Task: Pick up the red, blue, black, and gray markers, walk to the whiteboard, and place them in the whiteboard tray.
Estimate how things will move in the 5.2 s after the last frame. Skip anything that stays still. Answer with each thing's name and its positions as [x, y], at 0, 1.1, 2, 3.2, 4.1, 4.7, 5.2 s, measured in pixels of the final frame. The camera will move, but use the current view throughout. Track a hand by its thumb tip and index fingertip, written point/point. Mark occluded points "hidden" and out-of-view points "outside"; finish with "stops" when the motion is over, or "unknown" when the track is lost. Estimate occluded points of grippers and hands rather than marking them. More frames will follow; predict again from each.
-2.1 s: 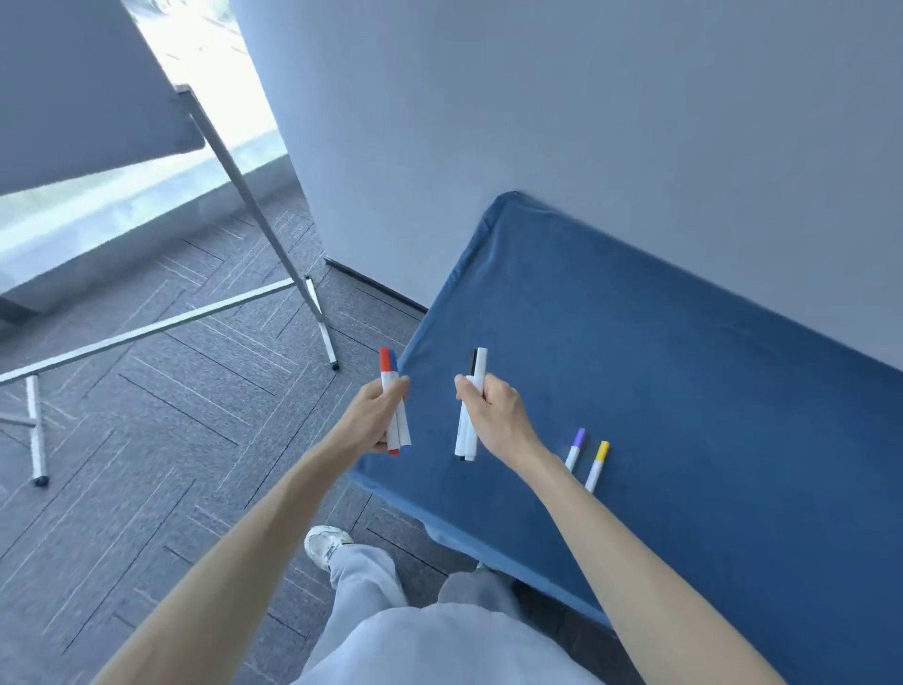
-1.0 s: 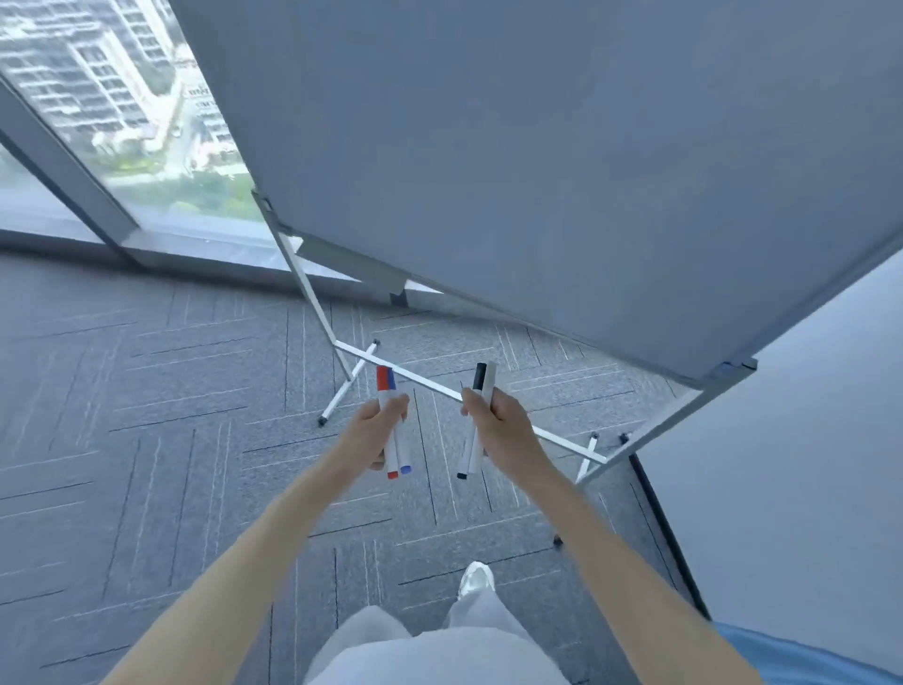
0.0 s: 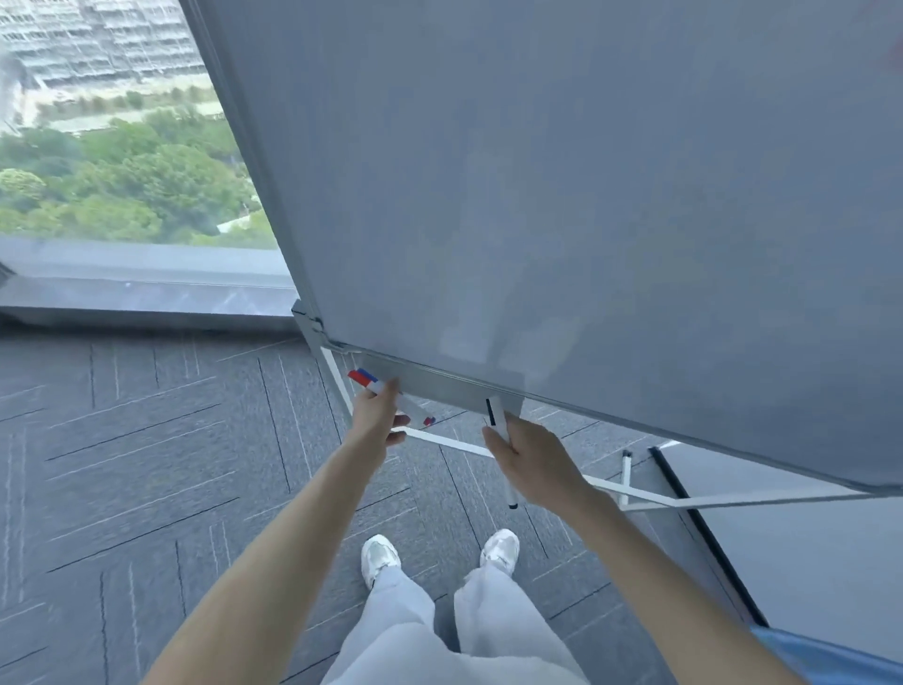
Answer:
red and blue markers: [392, 398] [404, 384] stops
black and gray markers: [504, 451] [484, 397] stops
left hand: [396, 379]/[401, 391] [407, 388]/[409, 398] [444, 409]/[447, 413] [424, 412]/[426, 416] [398, 417]/[413, 386] [393, 430]/[408, 388] [395, 430]/[410, 383]
right hand: [487, 426]/[505, 451] [509, 430]/[497, 402] [514, 426]/[495, 399] [525, 444]/[502, 415] [507, 436]/[492, 412] [511, 451]/[491, 416] [509, 444]/[493, 413]

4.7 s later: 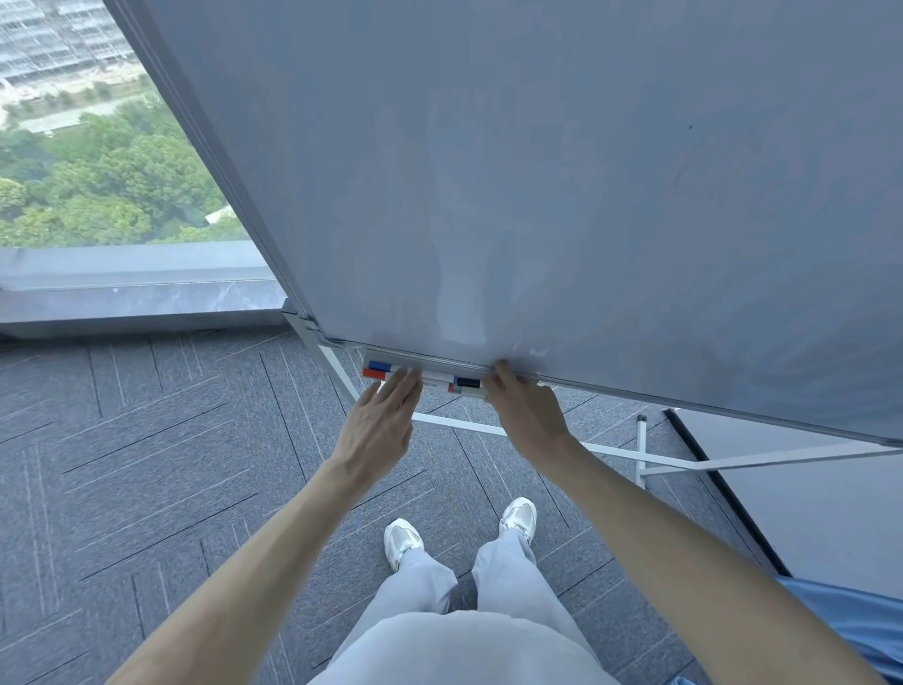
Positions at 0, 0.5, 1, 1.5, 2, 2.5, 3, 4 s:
left hand: [403, 426]/[415, 381] [405, 425]/[416, 376] [401, 429]/[416, 380] [398, 430]/[413, 381] [401, 431]/[415, 385] [402, 436]/[414, 389] [403, 435]/[416, 391] [441, 419]/[447, 415]
right hand: [528, 437]/[505, 402] [525, 429]/[506, 399] [506, 413]/[498, 399] [490, 402]/[492, 395] [483, 399]/[493, 394] [487, 393]/[490, 393] [487, 398]/[486, 397] [511, 417]/[509, 418]

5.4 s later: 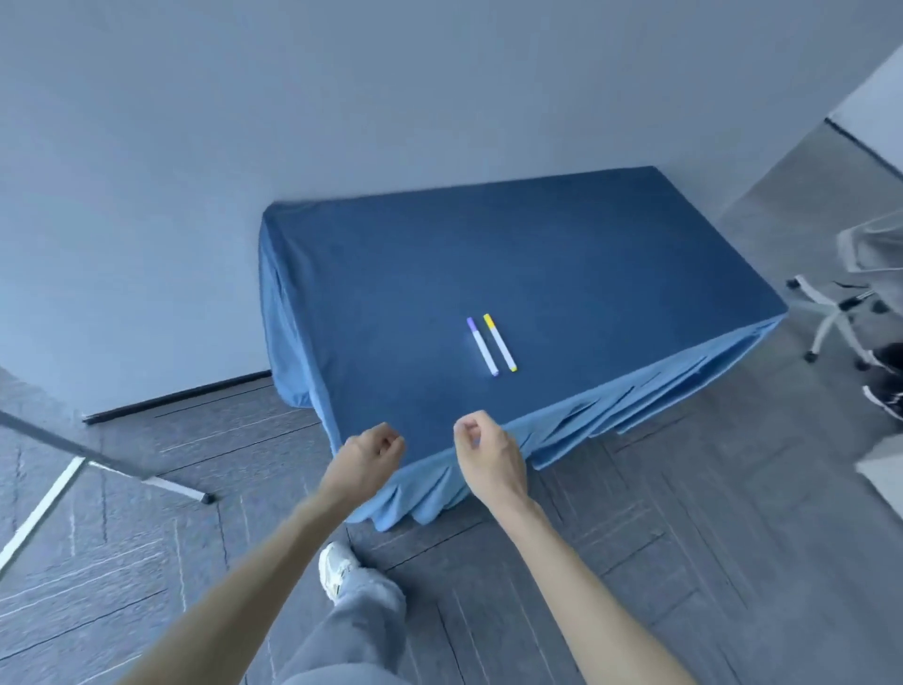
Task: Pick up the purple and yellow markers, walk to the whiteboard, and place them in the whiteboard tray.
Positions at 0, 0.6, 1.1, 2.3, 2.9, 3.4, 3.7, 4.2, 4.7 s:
purple marker: [483, 346] [483, 346] [436, 347] outside hidden hidden hidden hidden hidden
yellow marker: [499, 342] [499, 342] [475, 336] outside outside outside outside outside outside
left hand: [398, 441]/[396, 456] [493, 338]/[475, 352] [429, 340]/[434, 354] outside unknown
right hand: [460, 425]/[455, 432] [506, 328]/[514, 335] [468, 328]/[483, 337] outside outside outside outside unknown

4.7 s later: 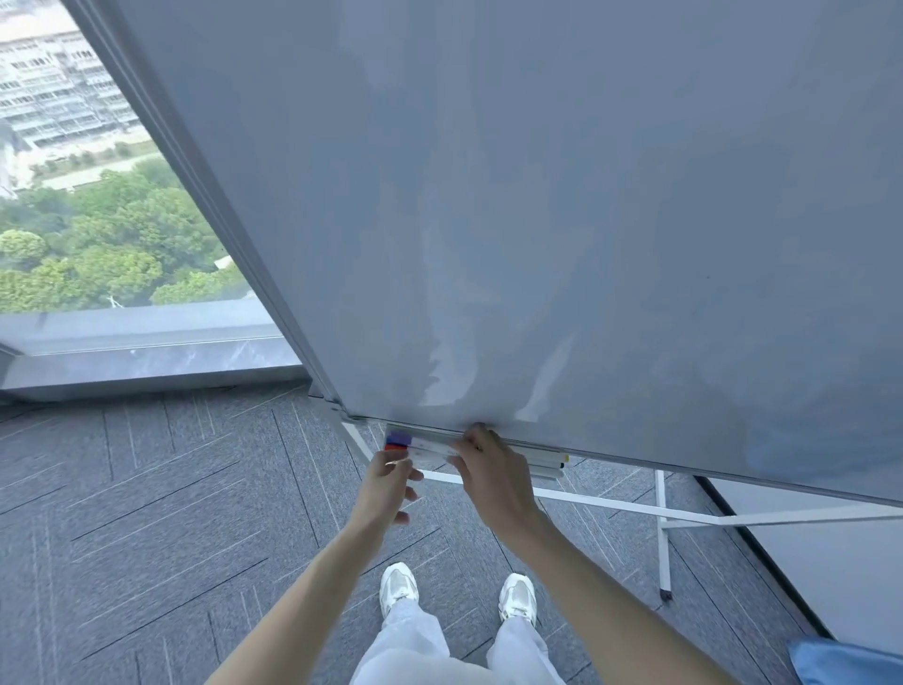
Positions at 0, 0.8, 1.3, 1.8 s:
left hand: [408, 460]/[411, 455] [390, 457]/[386, 425] [392, 464]/[390, 425] [395, 460]/[394, 430]
right hand: [453, 464]/[456, 456] [471, 475]/[455, 455] [558, 483]/[573, 452] [564, 462]/[559, 461]

